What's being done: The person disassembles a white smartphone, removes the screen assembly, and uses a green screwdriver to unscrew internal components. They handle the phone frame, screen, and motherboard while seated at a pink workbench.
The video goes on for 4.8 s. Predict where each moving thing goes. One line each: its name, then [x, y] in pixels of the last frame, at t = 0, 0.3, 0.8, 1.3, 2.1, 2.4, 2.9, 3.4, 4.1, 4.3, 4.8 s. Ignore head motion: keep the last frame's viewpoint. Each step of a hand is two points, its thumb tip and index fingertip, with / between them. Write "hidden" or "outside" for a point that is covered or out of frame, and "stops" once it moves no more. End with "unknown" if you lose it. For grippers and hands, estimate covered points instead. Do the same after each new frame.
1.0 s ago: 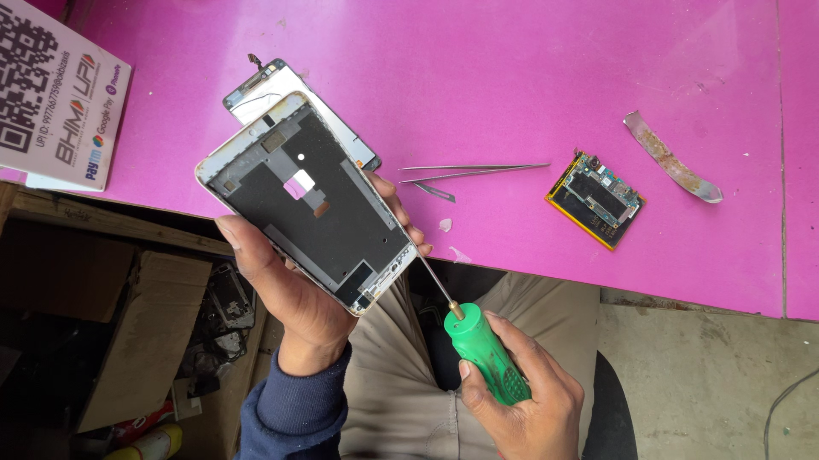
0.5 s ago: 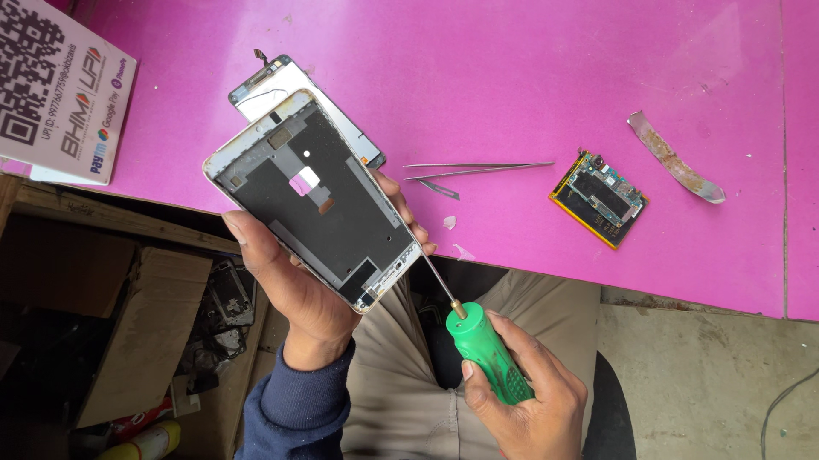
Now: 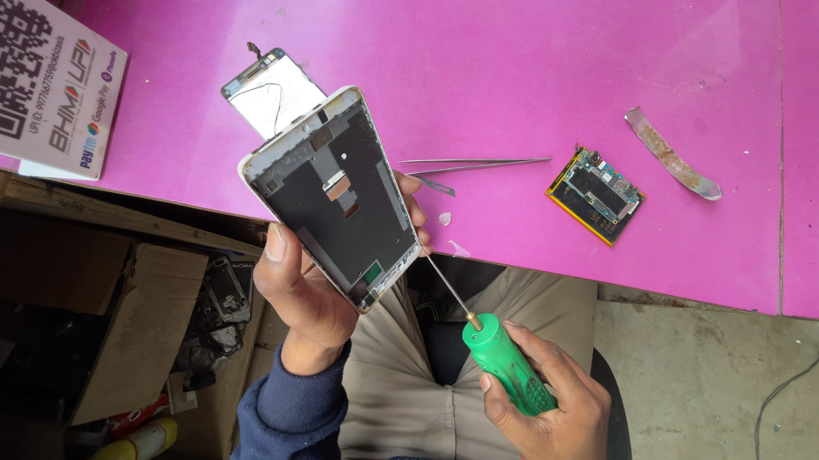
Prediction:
white smartphone frame: [331, 199] [332, 199] [342, 204] [346, 204] [345, 205] [330, 208] [340, 216] [344, 220] [337, 218] [338, 219] [345, 217]
green screwdriver: [490, 346] [488, 344] [486, 337] [491, 340] [482, 327] [451, 326] [440, 312] [431, 292] [424, 286] [422, 296] [429, 295]
left hand: [263, 227]/[377, 163] [272, 229]/[380, 164] [284, 237]/[391, 168] [289, 236]/[392, 167] [294, 240]/[386, 168] [271, 248]/[372, 166] [290, 263]/[384, 178] [300, 267]/[389, 182] [284, 264]/[392, 186] [281, 258]/[399, 195] [285, 253]/[402, 187]
right hand: [487, 376]/[510, 324] [485, 376]/[510, 325] [483, 369]/[508, 316] [485, 370]/[513, 316] [476, 363]/[500, 305] [448, 360]/[472, 302] [438, 347]/[462, 291] [427, 330]/[460, 268] [420, 325]/[454, 261] [422, 336]/[449, 267] [423, 337]/[454, 272]

